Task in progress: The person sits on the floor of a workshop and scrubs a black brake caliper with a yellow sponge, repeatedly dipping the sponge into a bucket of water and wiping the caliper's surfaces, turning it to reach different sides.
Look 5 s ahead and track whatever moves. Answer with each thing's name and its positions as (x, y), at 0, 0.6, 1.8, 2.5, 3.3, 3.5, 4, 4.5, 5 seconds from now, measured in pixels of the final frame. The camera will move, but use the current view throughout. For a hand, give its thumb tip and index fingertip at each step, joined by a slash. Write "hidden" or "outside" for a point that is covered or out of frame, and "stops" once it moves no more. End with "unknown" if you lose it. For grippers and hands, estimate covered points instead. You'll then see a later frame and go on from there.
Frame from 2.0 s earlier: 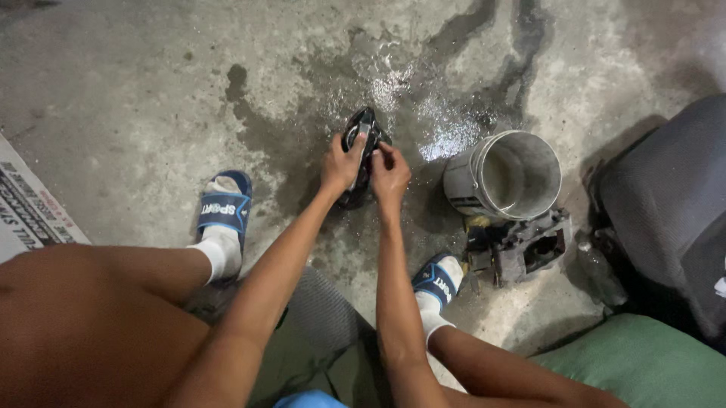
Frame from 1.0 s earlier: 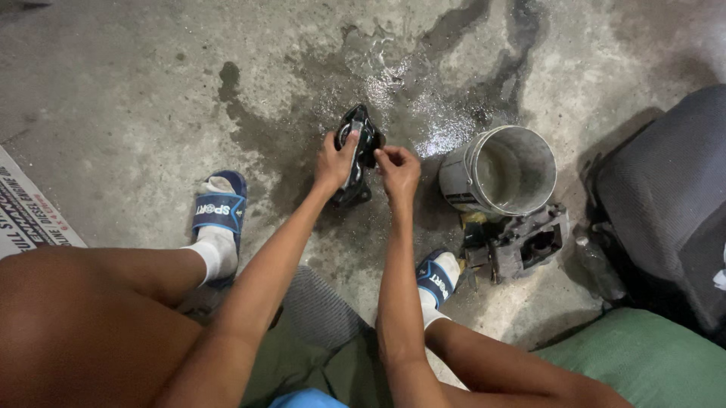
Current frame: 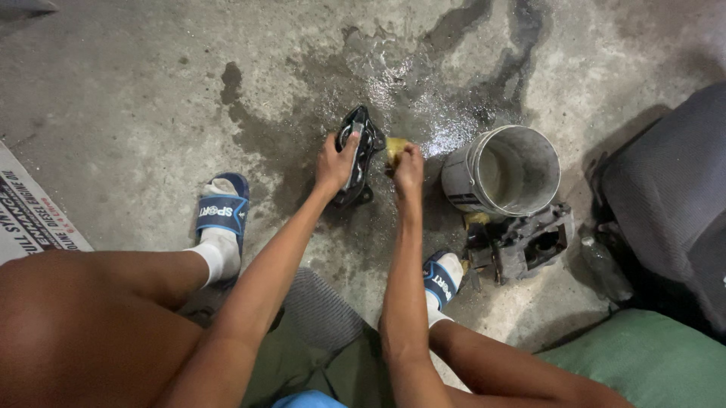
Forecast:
black brake caliper: (356, 156) (357, 151) (363, 160) (371, 169) (364, 170) (369, 169) (367, 171) (366, 175) (367, 168)
yellow sponge: (396, 150) (368, 163) (372, 173) (387, 126) (376, 123) (408, 129) (377, 124) (358, 122) (383, 122)
left hand: (357, 135)/(342, 137) (353, 137)/(336, 134) (361, 145)/(350, 148) (380, 151)/(358, 149) (367, 148)/(353, 150) stops
right hand: (400, 144)/(395, 141) (363, 135)/(376, 135) (369, 156)/(383, 153) (376, 126)/(368, 117) (356, 125)/(355, 111) (418, 107)/(407, 113) (375, 124)/(372, 122) (352, 122)/(370, 117) (370, 119)/(373, 121)

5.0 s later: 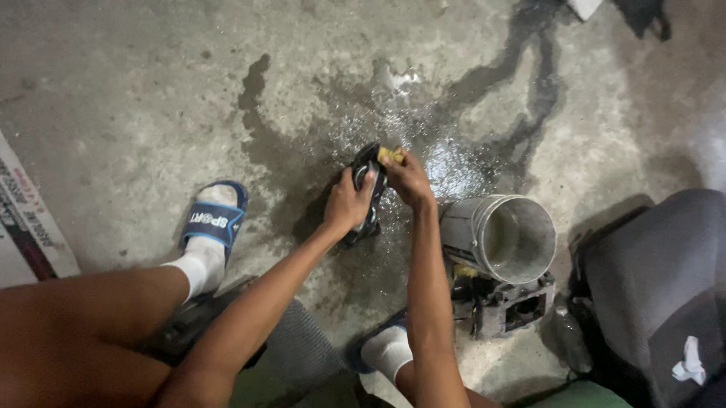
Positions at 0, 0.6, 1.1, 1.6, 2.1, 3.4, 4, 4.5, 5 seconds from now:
black brake caliper: (364, 194) (359, 190) (357, 190) (358, 189) (358, 186) (343, 185) (356, 175) (354, 196) (363, 184)
left hand: (371, 176)/(352, 173) (378, 166)/(355, 160) (374, 165)/(361, 160) (374, 165)/(357, 161) (375, 162)/(357, 160) (359, 160)/(339, 147) (379, 175)/(364, 139) (383, 171)/(367, 138) (389, 175)/(371, 139)
right hand: (378, 150)/(381, 151) (381, 139)/(385, 137) (377, 146)/(376, 141) (380, 147)/(378, 145) (389, 148)/(388, 145) (456, 298)/(445, 277) (479, 228)/(482, 212) (378, 147)/(378, 139) (391, 142)/(394, 145)

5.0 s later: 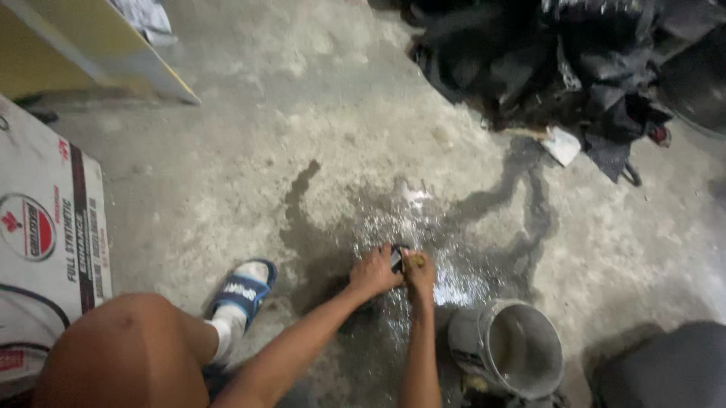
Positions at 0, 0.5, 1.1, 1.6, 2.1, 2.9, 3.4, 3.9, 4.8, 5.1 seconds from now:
black brake caliper: (374, 283) (372, 283) (373, 287) (380, 278) (387, 313) (379, 307) (381, 306) (374, 307) stops
yellow sponge: (415, 261) (395, 253) (391, 249) (510, 316) (506, 331) (427, 303) (422, 304) (417, 306) stops
left hand: (400, 277)/(386, 242) (395, 287)/(381, 247) (390, 282)/(381, 248) (398, 284)/(383, 244) (395, 339)/(418, 297) (400, 324)/(413, 287) (401, 319)/(412, 283) (397, 323)/(406, 286) (390, 325)/(403, 286) (399, 320)/(405, 287)
right hand: (404, 247)/(406, 250) (399, 245)/(404, 251) (387, 231)/(396, 237) (519, 300)/(518, 302) (513, 321)/(513, 319) (419, 293)/(421, 282) (430, 282)/(427, 281) (426, 289)/(430, 291) (420, 293)/(425, 296) (420, 295)/(425, 296)

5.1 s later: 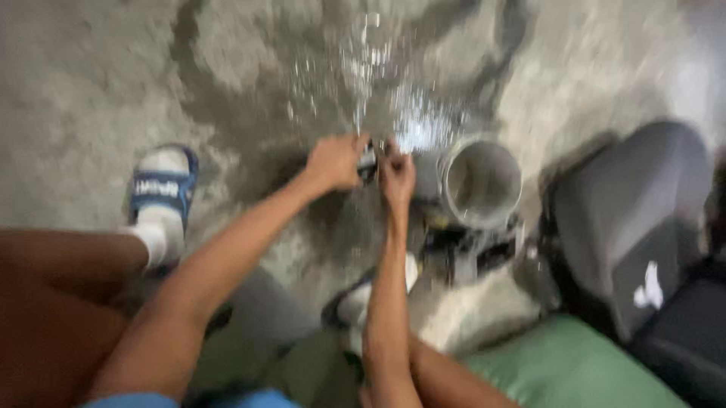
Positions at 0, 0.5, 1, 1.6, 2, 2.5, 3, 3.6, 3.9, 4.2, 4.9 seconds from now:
yellow sponge: (375, 157) (376, 155) (379, 166) (378, 152) (402, 172) (377, 168) (369, 163) (356, 166) (358, 160) (367, 160) (381, 159)
left hand: (362, 177)/(364, 142) (360, 180)/(367, 134) (360, 185)/(364, 141) (357, 179)/(370, 138) (359, 177)/(363, 137) (357, 177)/(365, 139) (355, 178)/(361, 142) (342, 178)/(344, 133) (344, 179)/(346, 134) (352, 181)/(353, 137) (362, 182)/(365, 137)
right hand: (380, 147)/(386, 148) (375, 133)/(384, 139) (374, 141)/(382, 141) (385, 127)/(392, 136) (408, 151)/(410, 148) (384, 142)/(388, 148) (378, 140)/(381, 151) (371, 145)/(375, 145) (365, 134)/(370, 139) (370, 149)/(369, 144) (378, 150)/(376, 144)

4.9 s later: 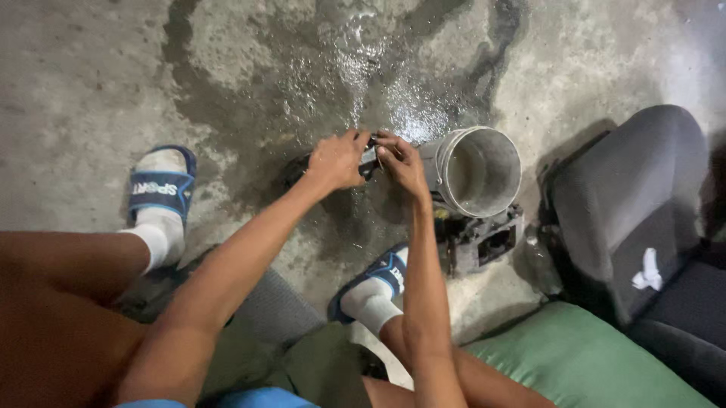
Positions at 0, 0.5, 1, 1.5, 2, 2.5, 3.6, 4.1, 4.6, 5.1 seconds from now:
yellow sponge: (379, 153) (381, 156) hidden hidden hidden hidden (337, 132) (372, 135) (379, 146) (385, 144)
left hand: (360, 177)/(362, 132) (361, 183)/(365, 140) (359, 173)/(366, 134) (362, 176)/(368, 135) (357, 167)/(361, 127) (352, 171)/(353, 133) (400, 138)/(372, 134) (373, 115)/(359, 121) (394, 125)/(385, 131) (360, 178)/(351, 130)
right hand: (376, 144)/(373, 138) (376, 144)/(373, 137) (384, 135)/(383, 127) (378, 138)/(380, 127) (376, 137)/(382, 124) (370, 126)/(376, 119) (325, 108)/(337, 103) (356, 117)/(367, 109) (379, 129)/(380, 113) (374, 137)/(374, 123)

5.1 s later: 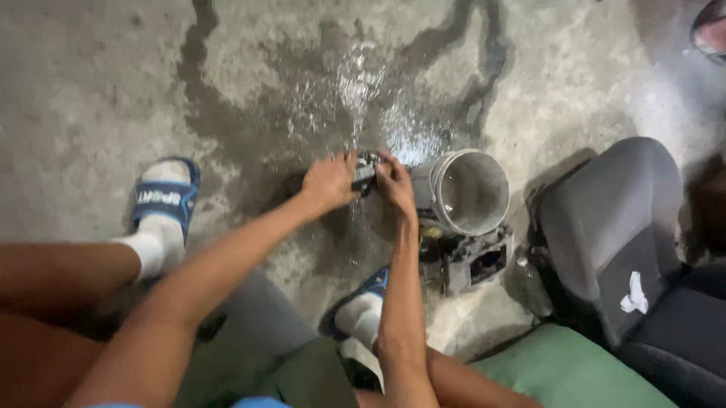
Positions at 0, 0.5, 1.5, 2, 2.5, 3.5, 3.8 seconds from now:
yellow sponge: (381, 165) (387, 164) (388, 168) (387, 161) (386, 159) (387, 164) (429, 164)
right hand: (370, 158)/(371, 145) (381, 149)/(380, 151) (376, 157)/(378, 146) (378, 151)/(378, 142) (379, 154)/(375, 152) (379, 151)/(378, 149) (441, 160)/(435, 159)

